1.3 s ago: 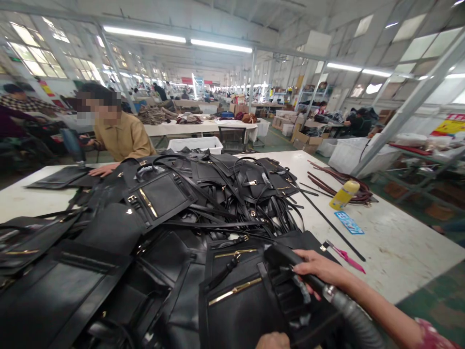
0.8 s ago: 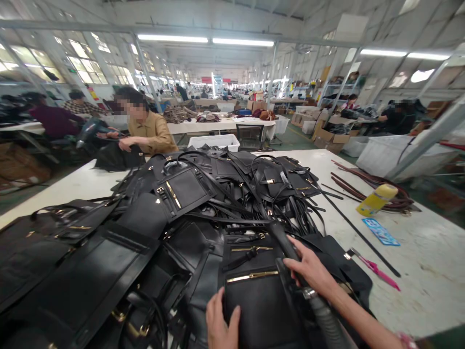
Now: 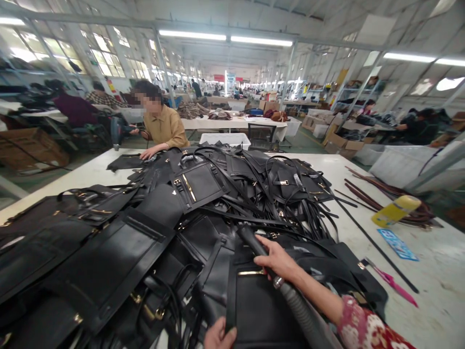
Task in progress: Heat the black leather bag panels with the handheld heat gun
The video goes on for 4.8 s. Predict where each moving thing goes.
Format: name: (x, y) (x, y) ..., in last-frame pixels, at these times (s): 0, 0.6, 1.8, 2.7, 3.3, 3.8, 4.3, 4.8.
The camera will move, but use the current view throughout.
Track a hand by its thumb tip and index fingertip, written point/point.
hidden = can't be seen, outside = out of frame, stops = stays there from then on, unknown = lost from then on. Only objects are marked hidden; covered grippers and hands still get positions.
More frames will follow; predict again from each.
black handheld heat gun with hose: (259, 252) (269, 317) (250, 307) (438, 300) (412, 315) (348, 310) (338, 307) (322, 348)
black leather bag panel with gold zipper: (287, 289) (290, 282) (296, 286) (288, 167) (261, 256) (254, 260) (248, 267) (263, 266)
right hand: (256, 262)/(252, 239) outside/(260, 305) (267, 346)/(244, 296) (450, 323)/(437, 295) (426, 336)/(412, 302) (359, 328)/(336, 288) (351, 335)/(328, 291) outside/(307, 340)

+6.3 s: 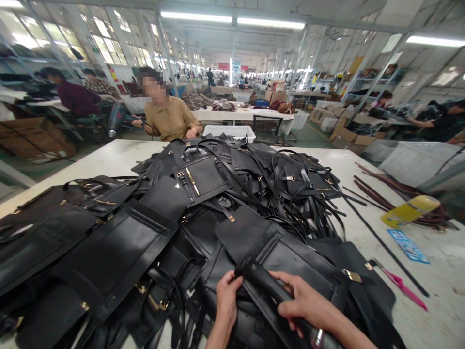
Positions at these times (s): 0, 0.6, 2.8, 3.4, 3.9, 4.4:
black handheld heat gun with hose: (270, 287) (256, 275) (327, 276) (260, 303) (262, 299) (344, 302)
black leather bag panel with gold zipper: (280, 262) (277, 256) hidden (176, 224) stops
black leather bag panel with gold zipper: (341, 267) (341, 267) (341, 267) (292, 271) (294, 273) (291, 269)
right hand: (281, 313)/(265, 272) (266, 304)/(256, 262) (327, 296)/(328, 263) (269, 325)/(252, 293) (271, 326)/(256, 284) (347, 325)/(337, 283)

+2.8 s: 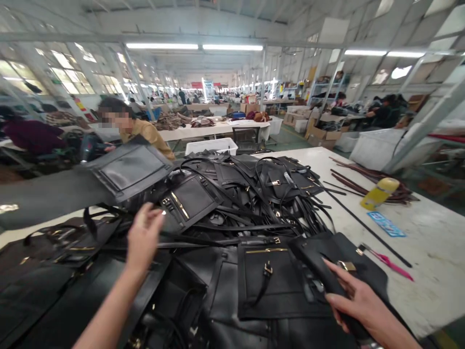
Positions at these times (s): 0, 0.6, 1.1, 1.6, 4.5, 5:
black handheld heat gun with hose: (325, 276) (269, 323) (271, 318) (344, 298) (328, 261) (332, 266)
right hand: (328, 297)/(323, 262) (281, 344)/(260, 313) (283, 345)/(262, 302) (350, 322)/(335, 280) (324, 263)/(317, 244) (332, 269)/(316, 253)

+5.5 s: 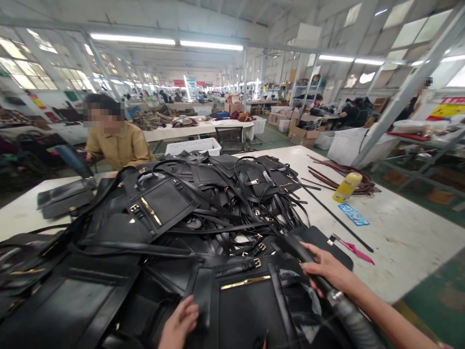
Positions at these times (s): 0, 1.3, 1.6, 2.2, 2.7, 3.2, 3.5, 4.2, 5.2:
black handheld heat gun with hose: (304, 258) (269, 263) (344, 278) (388, 259) (384, 298) (329, 338) (301, 284) (285, 238) (299, 275)
black leather bag panel with gold zipper: (269, 305) (270, 290) (281, 291) (278, 243) (271, 275) (270, 276) (266, 280) (259, 281) (276, 276)
left hand: (203, 302)/(198, 293) (243, 265)/(242, 248) (280, 263)/(278, 255) (270, 234)/(277, 236) (268, 323)/(285, 303) (269, 334)/(278, 317) (271, 339)/(280, 326) (272, 309)/(278, 300) (264, 259)/(267, 252)
right hand: (302, 266)/(297, 242) (271, 283)/(269, 250) (344, 288)/(341, 266) (398, 278)/(377, 245) (397, 334)/(378, 281) outside/(318, 322) (303, 298)/(294, 265) (280, 242)/(278, 224) (313, 310)/(295, 268)

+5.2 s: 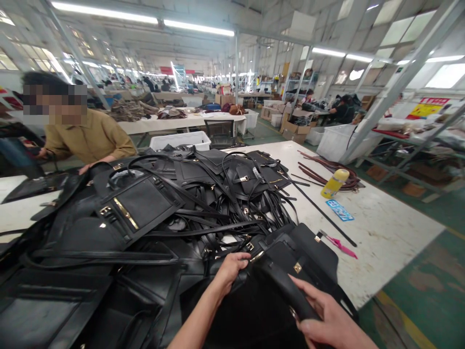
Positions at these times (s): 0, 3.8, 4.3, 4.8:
black handheld heat gun with hose: (286, 286) outside outside outside
black leather bag panel with gold zipper: (262, 286) (259, 310) (261, 304) (257, 303)
left hand: (250, 265)/(254, 257) outside outside unknown
right hand: (298, 329)/(281, 276) outside outside outside

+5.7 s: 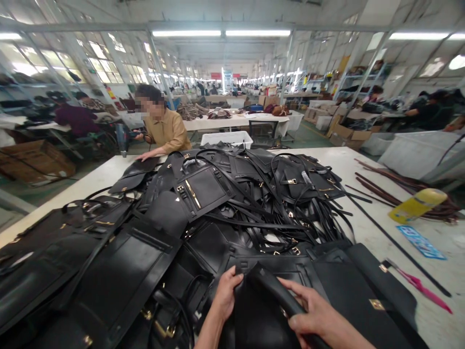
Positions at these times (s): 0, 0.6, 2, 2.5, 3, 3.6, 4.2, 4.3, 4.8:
black handheld heat gun with hose: (282, 296) (284, 275) (356, 283) (379, 293) (403, 303) (330, 285) (320, 269) (326, 272) (333, 286)
black leather bag panel with gold zipper: (309, 296) (309, 290) (320, 280) (311, 263) (139, 202) (158, 247) stops
black leather bag panel with gold clasp: hidden hidden hidden hidden (300, 304) (296, 290) (299, 286) (301, 287) (309, 293)
left hand: (246, 274)/(250, 263) (243, 277)/(243, 269) (315, 263)/(321, 261) (287, 264)/(289, 257) (207, 196)/(208, 189) (292, 257)/(292, 259) (290, 256)/(290, 258) (290, 256)/(290, 257) (293, 259)/(294, 261)
right hand: (293, 326)/(276, 277) (294, 305)/(285, 264) (373, 317)/(347, 269) unknown

